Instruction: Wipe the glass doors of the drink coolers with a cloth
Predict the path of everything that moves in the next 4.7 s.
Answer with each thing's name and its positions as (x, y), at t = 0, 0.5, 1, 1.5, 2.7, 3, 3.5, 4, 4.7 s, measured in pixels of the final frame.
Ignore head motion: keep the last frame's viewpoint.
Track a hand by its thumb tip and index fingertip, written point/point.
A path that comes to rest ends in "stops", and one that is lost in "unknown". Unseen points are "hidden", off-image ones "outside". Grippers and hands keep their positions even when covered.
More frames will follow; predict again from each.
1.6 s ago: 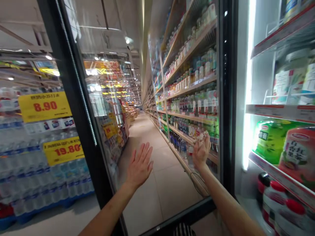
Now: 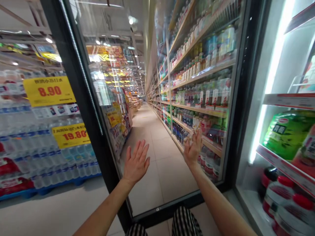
crumpled beige cloth: (193, 136) (204, 135) (214, 132) (211, 127) (174, 113) (177, 114) (164, 94) (168, 86) (158, 35)
framed glass cooler door: (157, 92) (156, 92) (156, 93) (158, 93) (160, 80) (165, 74) (169, 69) (170, 52) (169, 51)
left hand: (149, 157)/(148, 144) (150, 157)/(150, 144) (159, 150)/(161, 138) (159, 151)/(161, 138) (170, 140)/(173, 127) (171, 117)/(174, 105) (160, 98)/(166, 86) (163, 93)/(173, 83) (163, 45)/(167, 29)
right hand: (186, 143)/(191, 133) (196, 141)/(202, 132) (206, 135)/(212, 127) (202, 132)/(208, 124) (180, 121)/(180, 107) (199, 113)/(203, 99) (192, 102)/(196, 87) (190, 88)/(194, 74) (193, 89)/(196, 74)

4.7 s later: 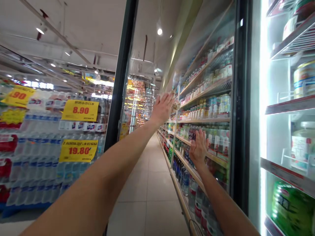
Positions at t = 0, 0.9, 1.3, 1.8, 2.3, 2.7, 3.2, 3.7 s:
crumpled beige cloth: (172, 105) (188, 116) (173, 128) (155, 163) (148, 171) (147, 193) (147, 177) (154, 178)
framed glass cooler door: (178, 111) (181, 105) (178, 114) (172, 121) (173, 125) (171, 133) (168, 130) (162, 135)
left hand: (174, 111)/(178, 102) (185, 120)/(190, 113) (167, 129)/(173, 123) (150, 160)/(159, 156) (141, 181)/(151, 175) (141, 196)/(151, 191) (141, 189)/(150, 185) (149, 187)/(157, 183)
right hand: (194, 141)/(196, 131) (198, 142)/(204, 132) (185, 137)/(188, 127) (178, 151)/(180, 140) (172, 167)/(174, 154) (172, 171)/(174, 159) (172, 173)/(173, 160) (169, 169)/(170, 158)

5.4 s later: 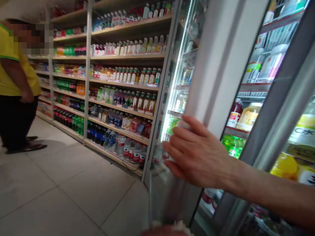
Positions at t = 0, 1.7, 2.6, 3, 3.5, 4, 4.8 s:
crumpled beige cloth: hidden (183, 140) (200, 131) (180, 118) (180, 126) (180, 131) (176, 126)
right hand: (165, 162)/(169, 152) (187, 139)/(188, 129) (203, 144)/(205, 134) (214, 148)/(216, 138) (205, 145)/(207, 135) (200, 142)/(199, 134) (201, 143)/(199, 134)

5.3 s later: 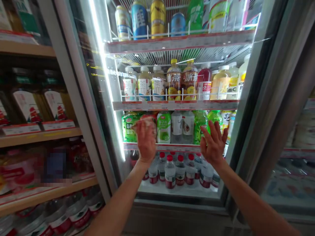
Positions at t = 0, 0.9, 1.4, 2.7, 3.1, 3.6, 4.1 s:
crumpled beige cloth: (145, 123) (199, 134) (224, 123) (237, 120) (203, 115) (167, 136) (145, 157)
left hand: (152, 138)/(153, 128) (199, 140)/(199, 127) (168, 139)/(162, 125) (165, 151)/(165, 139) (153, 151)/(151, 138) (144, 159)/(140, 147) (128, 162)/(125, 149)
right hand: (202, 137)/(201, 126) (200, 149)/(201, 134) (212, 138)/(213, 126) (222, 140)/(225, 128) (194, 139)/(191, 127) (168, 152)/(160, 142) (150, 164)/(140, 157)

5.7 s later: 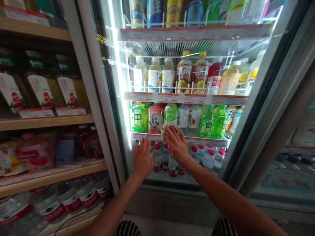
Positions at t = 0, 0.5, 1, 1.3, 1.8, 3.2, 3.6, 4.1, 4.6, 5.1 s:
crumpled beige cloth: (170, 132) (194, 142) (222, 156) (242, 132) (224, 122) (188, 116) (201, 103) (182, 92) (171, 99) (173, 91)
left hand: (152, 155)/(151, 141) (172, 154)/(173, 140) (177, 152)/(177, 138) (177, 152)/(178, 139) (175, 140)/(173, 125) (168, 126)/(165, 113) (187, 125)/(187, 107) (181, 102)/(182, 93) (171, 107)/(175, 98) (174, 101)/(179, 90)
right hand: (170, 148)/(163, 140) (192, 153)/(187, 145) (218, 158)/(218, 149) (231, 144)/(236, 133) (217, 133)/(221, 122) (191, 123)/(185, 113) (201, 112)/(206, 96) (237, 104)/(245, 85) (226, 106)/(227, 94) (224, 108)/(226, 96)

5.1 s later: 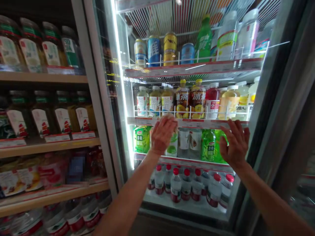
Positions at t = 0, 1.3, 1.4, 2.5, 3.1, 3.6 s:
crumpled beige cloth: (167, 123) (184, 130) (175, 126) (133, 132) (170, 145) (155, 144)
left hand: (169, 131)/(173, 122) (177, 135)/(183, 127) (175, 135)/(181, 127) (143, 138)/(141, 128) (163, 151)/(166, 143) (157, 153)/(159, 145)

